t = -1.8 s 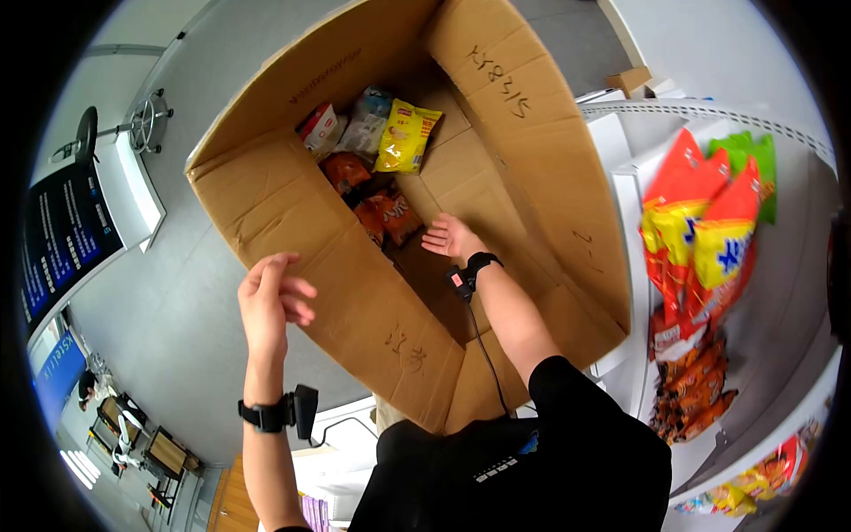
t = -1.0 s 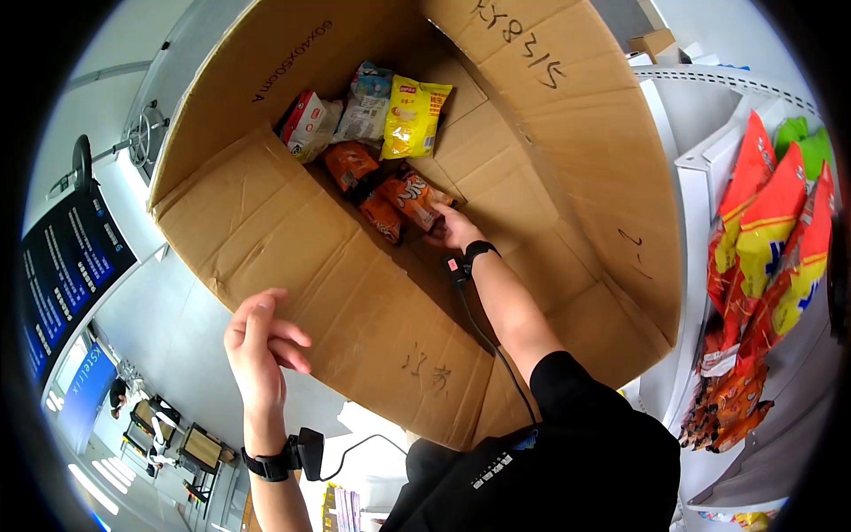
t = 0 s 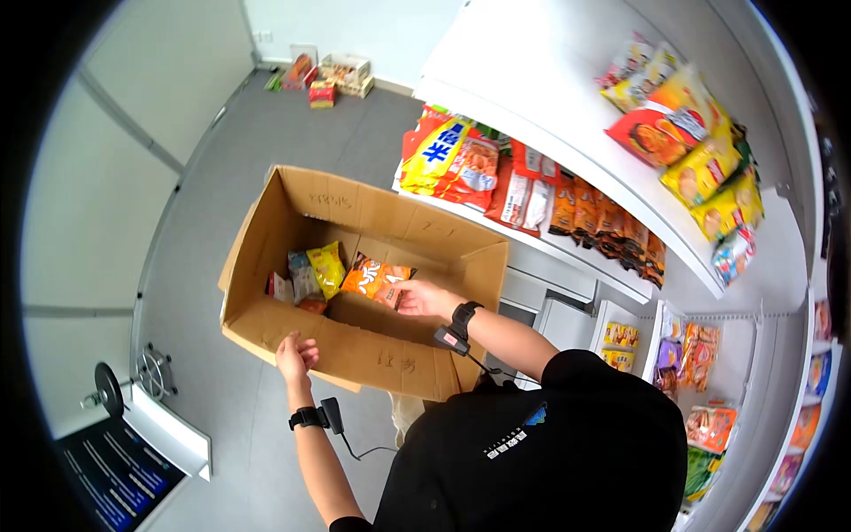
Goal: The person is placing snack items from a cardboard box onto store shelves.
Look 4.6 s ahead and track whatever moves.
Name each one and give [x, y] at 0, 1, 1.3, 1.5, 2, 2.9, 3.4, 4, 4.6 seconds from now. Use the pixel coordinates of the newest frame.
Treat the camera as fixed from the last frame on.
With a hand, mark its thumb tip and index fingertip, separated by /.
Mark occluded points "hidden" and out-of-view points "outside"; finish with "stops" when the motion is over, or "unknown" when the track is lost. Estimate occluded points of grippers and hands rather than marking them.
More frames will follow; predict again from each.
orange snack bag: [376, 279] [554, 292] [617, 306] [650, 304] [667, 266] [654, 257] hidden hidden hidden
left hand: [293, 333]/[300, 333] [332, 327]/[337, 325] [412, 332]/[415, 330] [455, 341]/[457, 338] [475, 357]/[474, 353] [475, 363]/[474, 361] [458, 371]/[458, 369] [411, 390]/[414, 388] [308, 359]/[315, 359]
right hand: [393, 284]/[392, 290] [559, 319]/[546, 311] [615, 335]/[605, 324] [644, 331]/[634, 321] [666, 264]/[660, 258] [670, 266]/[648, 262] [657, 297]/[640, 295] [597, 293]/[581, 295] [503, 283]/[492, 290]

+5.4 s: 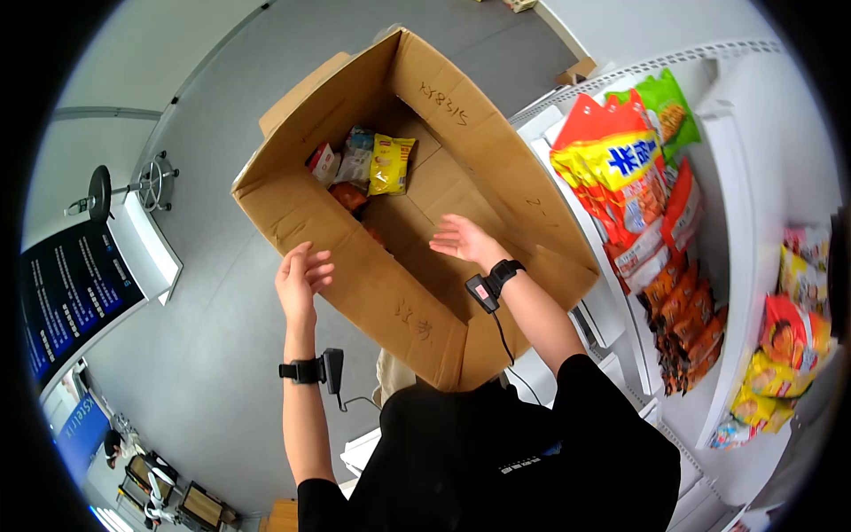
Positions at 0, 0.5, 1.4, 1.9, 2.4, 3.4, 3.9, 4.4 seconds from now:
orange snack bag: [374, 234] [374, 234] [376, 226] [403, 210] [411, 240] [517, 412] [593, 431] [652, 437]
left hand: [300, 250]/[311, 244] [297, 247]/[308, 247] [299, 251]/[310, 253] [302, 255]/[314, 254] [343, 279]/[348, 264] [510, 394]/[522, 366] [600, 421]/[604, 392] [610, 435]/[608, 405]
right hand: [445, 215]/[438, 228] [386, 207]/[385, 216] [397, 233]/[398, 232] [427, 222]/[432, 222] [462, 259]/[466, 261] [544, 431]/[532, 398] [595, 455]/[592, 435] [633, 454]/[639, 442]

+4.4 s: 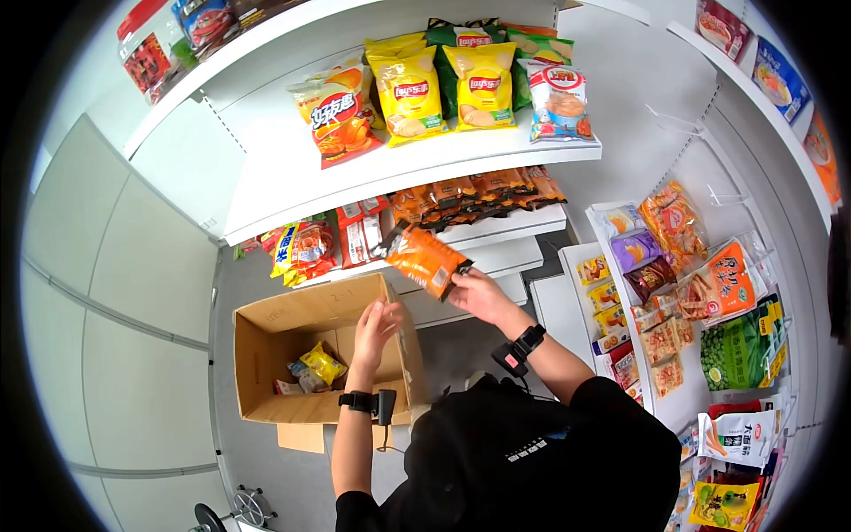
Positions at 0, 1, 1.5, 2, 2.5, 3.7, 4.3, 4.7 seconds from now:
orange snack bag: [424, 258] [479, 187] [458, 194] hidden hidden hidden hidden hidden
left hand: [377, 305]/[385, 299] [363, 325]/[372, 320] [350, 335]/[362, 333] [320, 377]/[329, 378] [280, 406]/[287, 405] [271, 410]/[280, 407] stops
right hand: [456, 275]/[452, 268] [475, 183]/[474, 189] [482, 181]/[477, 194] [442, 222]/[439, 236] [362, 289]/[365, 297] [317, 353]/[327, 355] [321, 360]/[325, 359] [323, 355]/[326, 354]

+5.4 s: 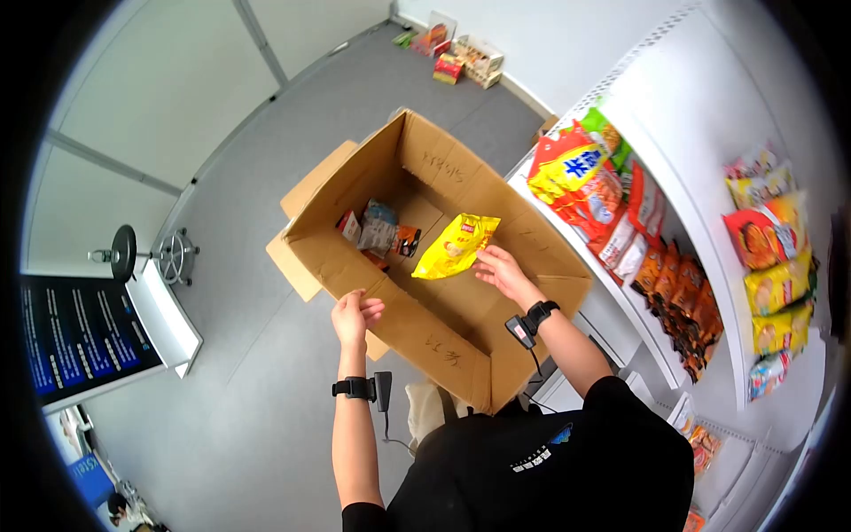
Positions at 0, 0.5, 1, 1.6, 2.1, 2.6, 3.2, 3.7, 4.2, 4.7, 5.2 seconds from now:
yellow Lay's chip bag: [456, 246] [539, 295] [644, 357] [707, 394] [736, 374] [781, 178] [742, 113] [734, 107] stops
left hand: [356, 291]/[365, 290] [456, 308]/[457, 298] [636, 412]/[641, 367] [700, 424]/[701, 392] [725, 405]/[733, 375] [777, 202]/[769, 180] [741, 125]/[736, 113] [730, 107]/[726, 100] [722, 92]/[710, 75] [752, 225]/[754, 203] [631, 352]/[629, 327]
right hand: [481, 251]/[478, 254] [583, 295]/[568, 281] [659, 350]/[646, 338] [705, 420]/[708, 397] [729, 405]/[733, 381] [748, 344]/[743, 329] [744, 330]/[740, 321] [745, 330]/[741, 324] [745, 342]/[740, 337] [738, 383]/[733, 378] [701, 386]/[693, 384]

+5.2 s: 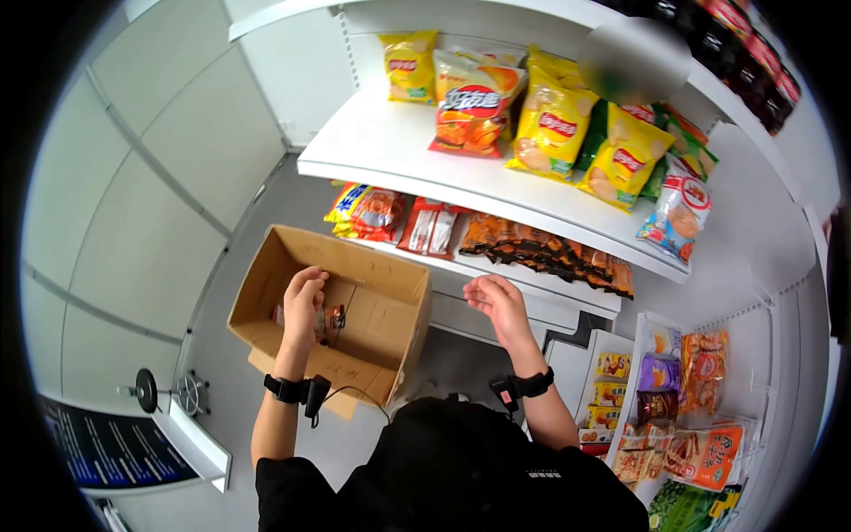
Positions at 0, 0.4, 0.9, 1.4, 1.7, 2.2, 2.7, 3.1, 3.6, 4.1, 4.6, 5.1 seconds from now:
white and red snack bag: [281, 315] [281, 315] [281, 315] [281, 315] [281, 315] [281, 315] [281, 316] [294, 318] [320, 292] [331, 315] [322, 314] [332, 261]
left hand: [318, 281]/[321, 270] [270, 345]/[272, 333] [254, 354]/[258, 348] [249, 335]/[255, 334] [242, 326]/[249, 326] [243, 324]/[249, 325] [246, 325]/[252, 327] [245, 326]/[252, 327] [246, 326]/[252, 328] [264, 328]/[264, 329] [317, 335]/[306, 298] [307, 279]/[307, 250]
right hand: [485, 281]/[476, 284] [423, 295]/[416, 300] [372, 299]/[368, 304] [319, 307]/[317, 311] [314, 297]/[314, 302] [281, 310]/[281, 312] [279, 314]/[275, 307] [289, 307]/[296, 306] [329, 277]/[332, 272] [340, 301]/[342, 297] [319, 299]/[318, 296] [375, 268]/[383, 258]

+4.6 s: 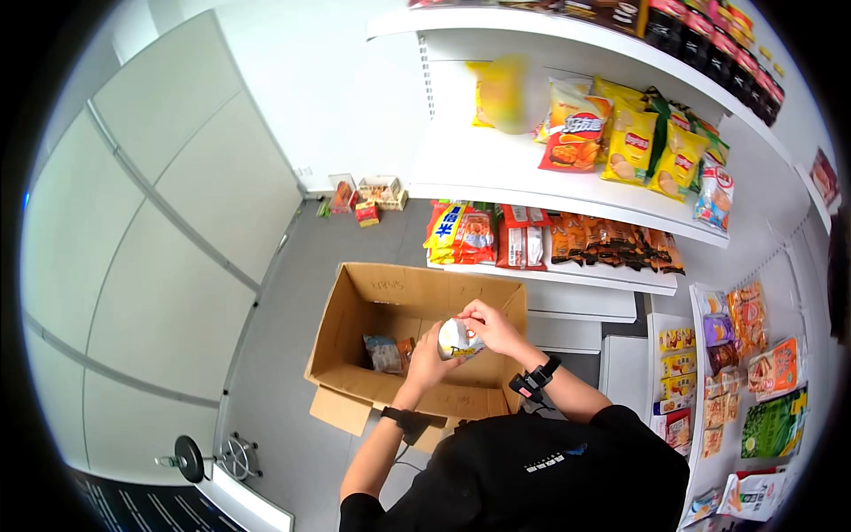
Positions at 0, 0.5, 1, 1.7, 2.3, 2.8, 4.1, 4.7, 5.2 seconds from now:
white and red snack bag: [460, 338] [480, 278] [479, 132] [499, 106] stops
left hand: [461, 359]/[440, 324] [467, 298]/[456, 270] [479, 142]/[465, 133] [502, 114]/[494, 107] [497, 118]/[481, 115] [443, 148]/[433, 150] [340, 377]/[346, 375] [332, 376]/[341, 374] [326, 374]/[336, 372]
right hand: [467, 320]/[465, 317] [548, 272]/[550, 263] [570, 283]/[566, 283] [580, 283]/[575, 284] [583, 286]/[578, 287] [565, 290]/[560, 292] [494, 352]/[501, 354] [488, 340]/[497, 349] [414, 311]/[428, 314]

